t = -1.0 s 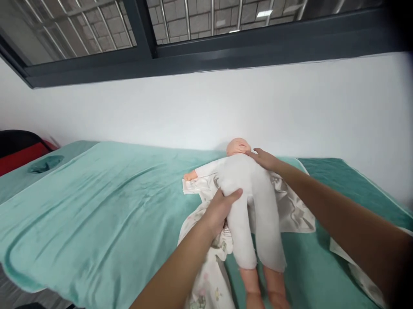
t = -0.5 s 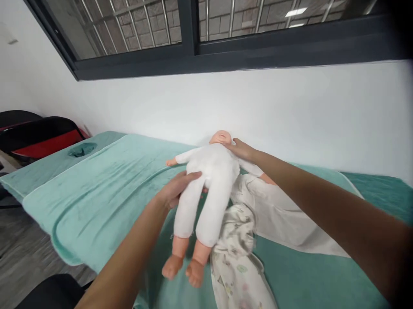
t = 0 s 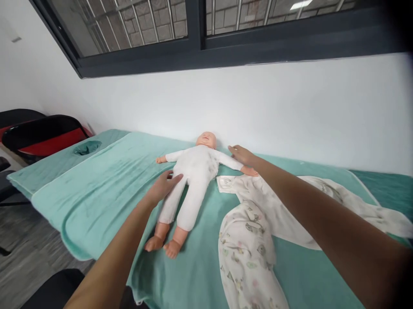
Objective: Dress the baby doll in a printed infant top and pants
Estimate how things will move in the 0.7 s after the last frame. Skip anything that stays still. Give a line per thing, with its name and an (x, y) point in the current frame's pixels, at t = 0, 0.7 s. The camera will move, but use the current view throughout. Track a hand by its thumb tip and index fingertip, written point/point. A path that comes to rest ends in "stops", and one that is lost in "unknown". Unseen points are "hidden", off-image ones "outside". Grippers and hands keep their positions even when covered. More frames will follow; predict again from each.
baby doll with white cloth body: (221, 176) (221, 198)
white floral-print baby clothes: (255, 223) (349, 299)
right hand: (229, 147)/(234, 149) (393, 261)/(349, 245)

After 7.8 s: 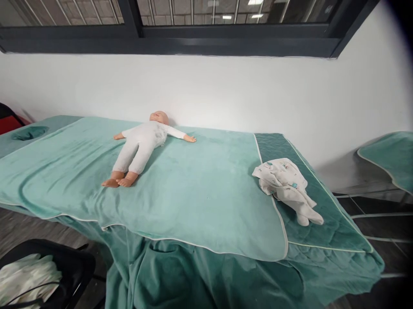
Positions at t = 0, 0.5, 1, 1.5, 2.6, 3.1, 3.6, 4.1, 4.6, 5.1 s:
white infant top with teal print: (279, 180) (279, 180) (279, 180) (263, 175) (228, 199) (221, 199) (229, 191) (227, 191) (214, 167) (216, 174)
white infant pants with teal print: (296, 196) (296, 196) (296, 196) (280, 183) (251, 168) (235, 174) (300, 190) (309, 193) stops

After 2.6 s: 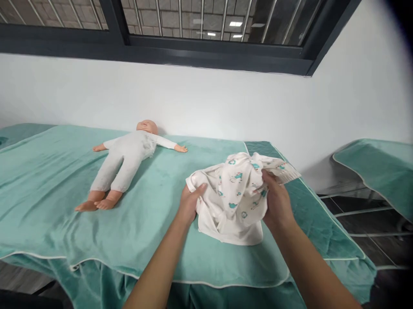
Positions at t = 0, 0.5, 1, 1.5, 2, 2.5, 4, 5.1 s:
white infant top with teal print: (226, 215) (219, 215) (226, 206) (226, 207) (212, 183) (213, 188) (210, 177) (214, 177)
white infant pants with teal print: (248, 180) (233, 188) (294, 199) (299, 200) stops
left hand: (201, 181)/(201, 176) (215, 192)/(212, 182) (211, 186)/(209, 178) (215, 180)/(213, 177) (172, 151)/(183, 144) (175, 157)/(174, 156) (199, 158)/(191, 151) (200, 158)/(193, 154)
right hand: (263, 171)/(261, 162) (234, 195)/(239, 178) (293, 193)/(294, 185) (261, 183)/(260, 160) (257, 146)/(241, 143) (263, 160)/(259, 162) (217, 159)/(221, 151) (250, 169)/(254, 173)

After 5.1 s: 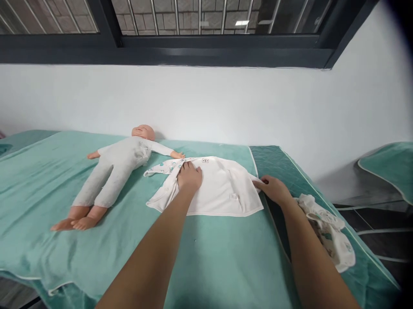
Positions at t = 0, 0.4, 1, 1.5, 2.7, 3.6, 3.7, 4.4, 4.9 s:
left hand: (198, 167)/(191, 163) (198, 167)/(192, 164) (197, 169)/(193, 166) (157, 175)/(165, 167) (159, 186)/(161, 181) (160, 195)/(161, 198) (160, 194)/(160, 200) (166, 199)/(164, 197) (143, 192)/(145, 189)
right hand: (254, 181)/(260, 186) (267, 162)/(270, 163) (246, 169)/(245, 169) (188, 170)/(185, 168) (192, 171)/(192, 166) (180, 168)/(182, 162) (178, 168)/(182, 164) (179, 170)/(178, 166) (174, 174)/(176, 165)

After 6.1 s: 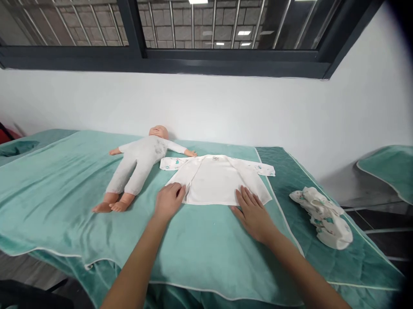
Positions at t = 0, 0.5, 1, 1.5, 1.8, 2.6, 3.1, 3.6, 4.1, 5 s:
baby doll with white cloth body: (143, 153) (143, 153) (144, 155) (149, 152) (184, 147) (220, 173) (221, 173) (224, 173) (226, 175) (225, 171)
white infant top with teal print: (216, 181) (216, 181) (216, 181) (216, 181) (216, 181) (197, 190) stops
left hand: (184, 187)/(179, 195) (164, 183)/(162, 191) (122, 166)/(125, 166) (129, 154)/(141, 161) (167, 156)/(175, 155) (195, 170)/(197, 171) (194, 169)/(190, 165) (184, 161)/(184, 162) (179, 159)/(179, 163) (186, 165)/(184, 163)
right hand: (232, 206)/(236, 190) (208, 198)/(211, 184) (168, 138)/(175, 136) (153, 129)/(161, 131) (186, 120)/(196, 118) (199, 143)/(201, 137) (189, 158)/(192, 154) (190, 158)/(195, 156) (194, 160)/(200, 159) (241, 154)/(239, 150)

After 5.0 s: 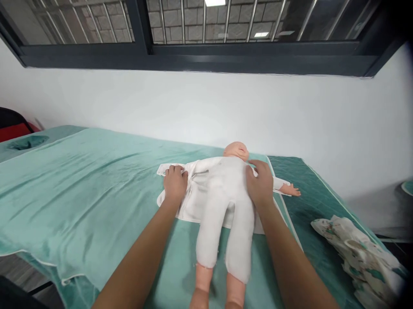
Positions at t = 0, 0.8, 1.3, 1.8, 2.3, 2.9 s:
baby doll with white cloth body: (229, 185) (223, 179) (220, 181) stops
white infant top with teal print: (196, 197) (198, 184) (206, 180) (206, 180) (207, 187) (205, 185)
left hand: (185, 172)/(184, 170) (210, 156)/(210, 157) (245, 200)/(253, 194) (216, 206)/(218, 207) (218, 160)/(216, 155) (232, 164)/(231, 159)
right hand: (251, 167)/(248, 161) (241, 178)/(240, 169) (239, 181)/(237, 170) stops

